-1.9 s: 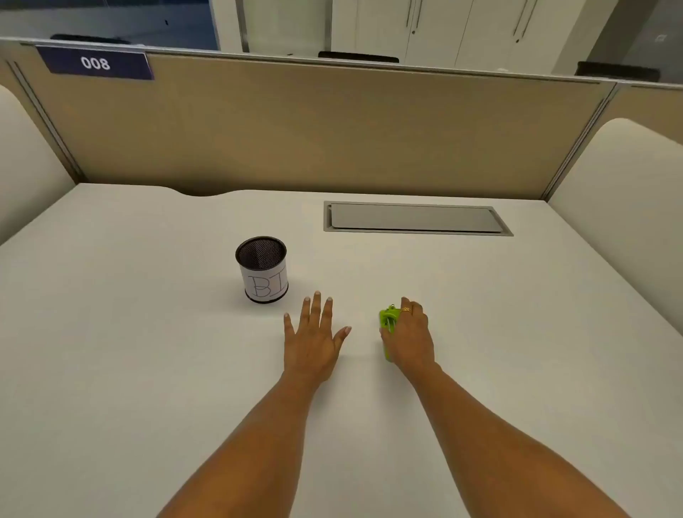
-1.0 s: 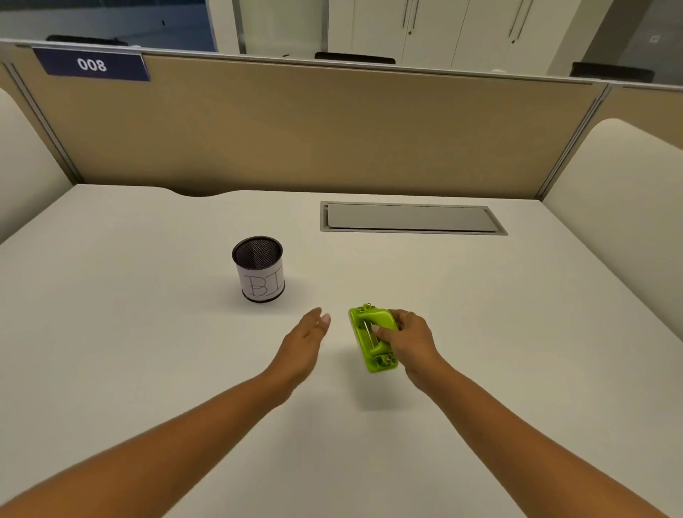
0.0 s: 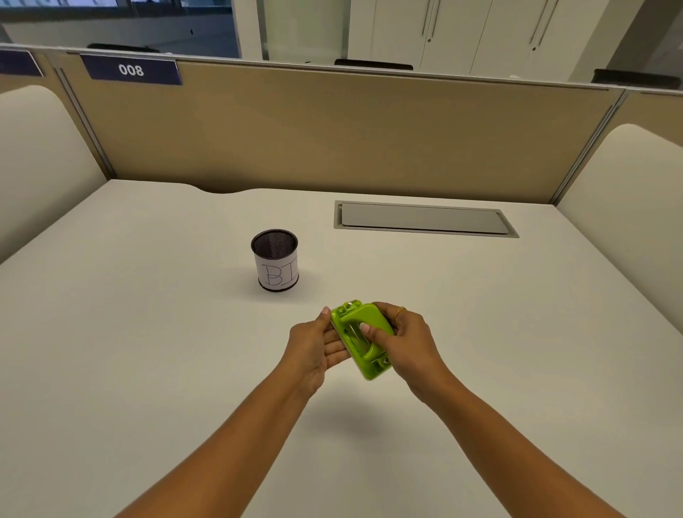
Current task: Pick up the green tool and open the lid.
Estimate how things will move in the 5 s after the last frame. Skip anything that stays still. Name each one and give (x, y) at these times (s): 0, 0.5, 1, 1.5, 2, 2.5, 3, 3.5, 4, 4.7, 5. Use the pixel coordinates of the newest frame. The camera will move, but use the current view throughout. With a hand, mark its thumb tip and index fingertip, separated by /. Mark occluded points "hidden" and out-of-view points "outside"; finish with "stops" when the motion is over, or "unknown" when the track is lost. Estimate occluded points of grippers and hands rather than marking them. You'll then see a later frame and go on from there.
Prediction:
green hole punch: (363, 339) (363, 338) (361, 329) (358, 328) (359, 320) (356, 320) (358, 323) (354, 335) (352, 352) (346, 344) (343, 335)
left hand: (330, 308)/(351, 320) (330, 309)/(349, 321) (335, 310)/(349, 311) (331, 312)/(342, 312) (345, 327)/(354, 318) (339, 330)/(345, 316) (339, 332)/(348, 320) (316, 306)/(345, 321) (331, 321)/(345, 333) (316, 306)/(342, 326) (303, 311)/(345, 320)
right hand: (359, 320)/(364, 301) (361, 322)/(366, 301) (359, 314)/(365, 297) (357, 316)/(361, 301) (359, 305)/(364, 296) (354, 306)/(362, 296) (356, 307)/(363, 296) (348, 324)/(351, 300) (346, 349)/(336, 315) (342, 339)/(334, 311) (338, 324)/(337, 301)

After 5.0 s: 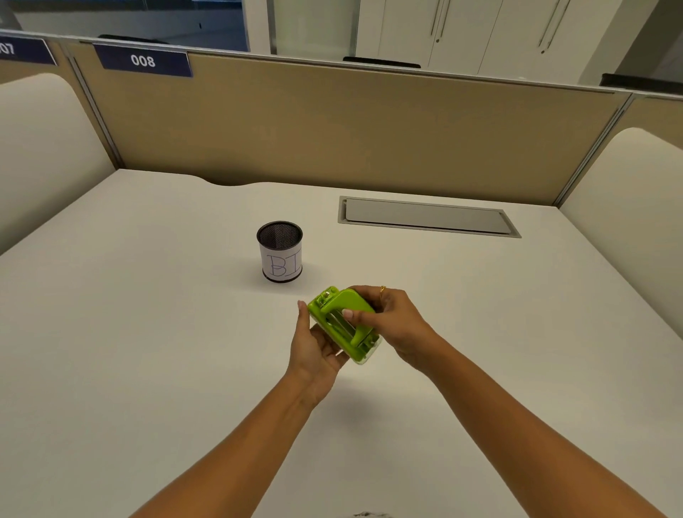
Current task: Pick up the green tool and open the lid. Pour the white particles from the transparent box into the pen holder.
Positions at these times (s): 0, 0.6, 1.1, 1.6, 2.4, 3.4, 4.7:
green hole punch: (345, 323) (339, 328) (342, 324) (374, 308) (395, 298) (409, 338) (408, 341)
transparent plastic tray: hidden (345, 343) (345, 343) (345, 341) (346, 340) (298, 335) (327, 324)
left hand: (306, 299)/(347, 309) (306, 304)/(357, 304) (306, 306)/(356, 309) (305, 310)/(361, 319) (306, 309)/(366, 321) (260, 309)/(317, 314) (294, 318)/(321, 305)
right hand: (341, 311)/(340, 290) (336, 314)/(338, 295) (343, 311)/(338, 298) (380, 295)/(363, 299) (407, 282)/(382, 285) (408, 326)/(408, 318) (355, 326)/(344, 327)

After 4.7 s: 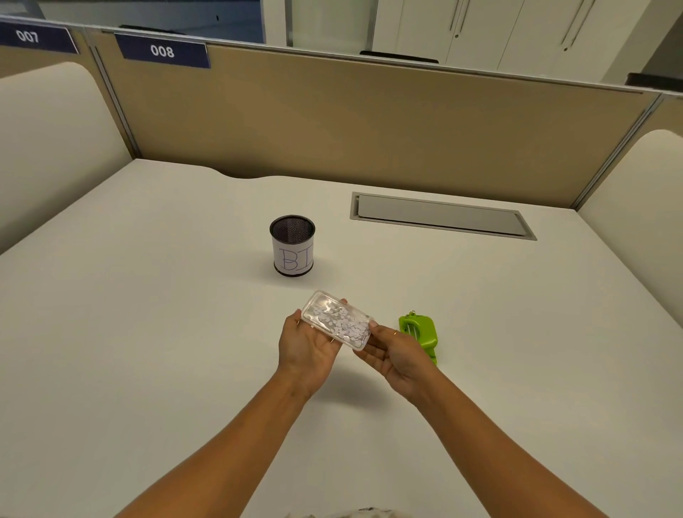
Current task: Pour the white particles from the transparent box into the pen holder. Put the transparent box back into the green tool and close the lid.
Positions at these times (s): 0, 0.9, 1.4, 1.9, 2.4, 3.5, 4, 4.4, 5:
transparent plastic tray: (337, 319) (335, 245) (310, 220) (292, 227) (294, 231) (293, 217) (313, 206) (324, 245) (330, 300)
left hand: (305, 312)/(332, 300) (289, 260)/(277, 255) (298, 250)/(269, 219) (298, 246)/(277, 220) (298, 247)/(283, 224) (297, 246)/(276, 221) (294, 241)/(276, 218) (300, 233)/(316, 231) (297, 284)/(338, 274)
right hand: (366, 323)/(354, 324) (360, 240)/(353, 246) (322, 205)/(324, 215) (293, 208)/(296, 212) (294, 218)/(289, 216) (305, 199)/(300, 197) (329, 216)/(335, 207) (342, 261)/(345, 247) (341, 321)/(347, 307)

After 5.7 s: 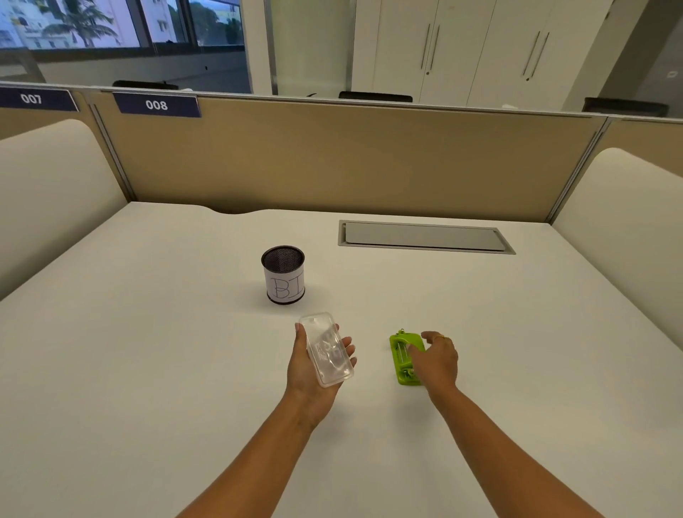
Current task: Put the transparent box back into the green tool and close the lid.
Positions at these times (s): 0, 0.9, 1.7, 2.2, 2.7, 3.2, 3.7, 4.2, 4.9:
green hole punch: (408, 358) (407, 361) (348, 333) (344, 334) (342, 337) (341, 341) (336, 346) (340, 349) (344, 355)
left hand: (300, 323)/(339, 328) (303, 327)/(342, 334) (315, 319)/(349, 313) (314, 317)/(347, 312) (316, 316)/(351, 312) (316, 319)/(349, 313) (315, 321)/(349, 323) (323, 320)/(358, 326) (327, 325)/(363, 332)
right hand: (410, 343)/(422, 333) (410, 355)/(411, 356) (361, 319)/(354, 314) (356, 318)/(349, 313) (355, 321)/(349, 318) (352, 328)/(345, 323) (343, 333)/(335, 330) (356, 307)/(353, 312) (352, 315)/(348, 320)

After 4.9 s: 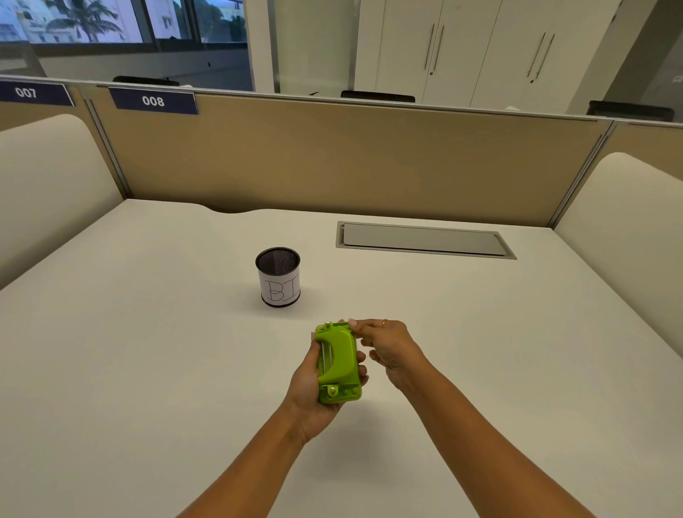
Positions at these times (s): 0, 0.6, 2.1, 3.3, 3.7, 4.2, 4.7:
green hole punch: (337, 362) (327, 360) (314, 356) (338, 372) (342, 375) (344, 374) (363, 353)
left hand: (320, 330)/(357, 338) (308, 333)/(334, 329) (295, 335)/(318, 332) (322, 346)/(345, 345) (321, 345)/(332, 341) (324, 347)/(332, 342) (349, 371)/(354, 350)
right hand: (346, 321)/(343, 325) (347, 334)/(343, 335) (334, 360)/(328, 362) (349, 354)/(342, 355) (347, 351)/(345, 354) (352, 352)/(348, 355) (373, 340)/(369, 341)

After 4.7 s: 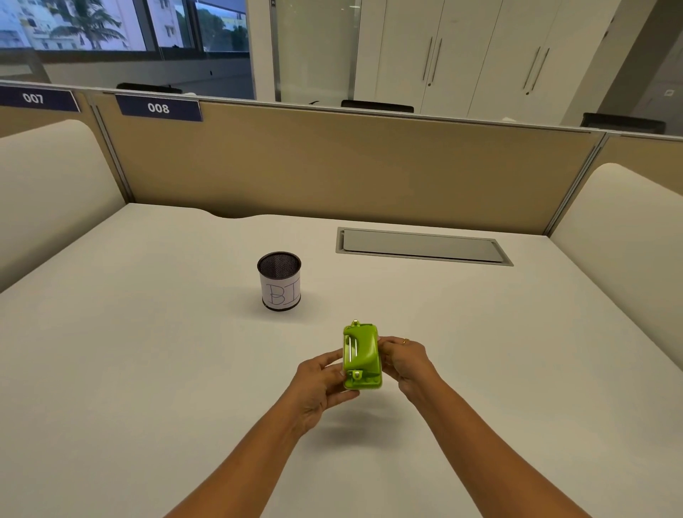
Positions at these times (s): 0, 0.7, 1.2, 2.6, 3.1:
green hole punch: (362, 356) (351, 359) (346, 360) (368, 357) (379, 363)
left hand: (348, 374)/(353, 353) (337, 382)/(338, 358) (332, 382)/(332, 361) (310, 342)/(322, 354) (313, 351)/(314, 364)
right hand: (372, 344)/(368, 345) (363, 344)/(359, 345) (351, 345)/(353, 348) (374, 348)/(375, 349) (387, 354)/(388, 356)

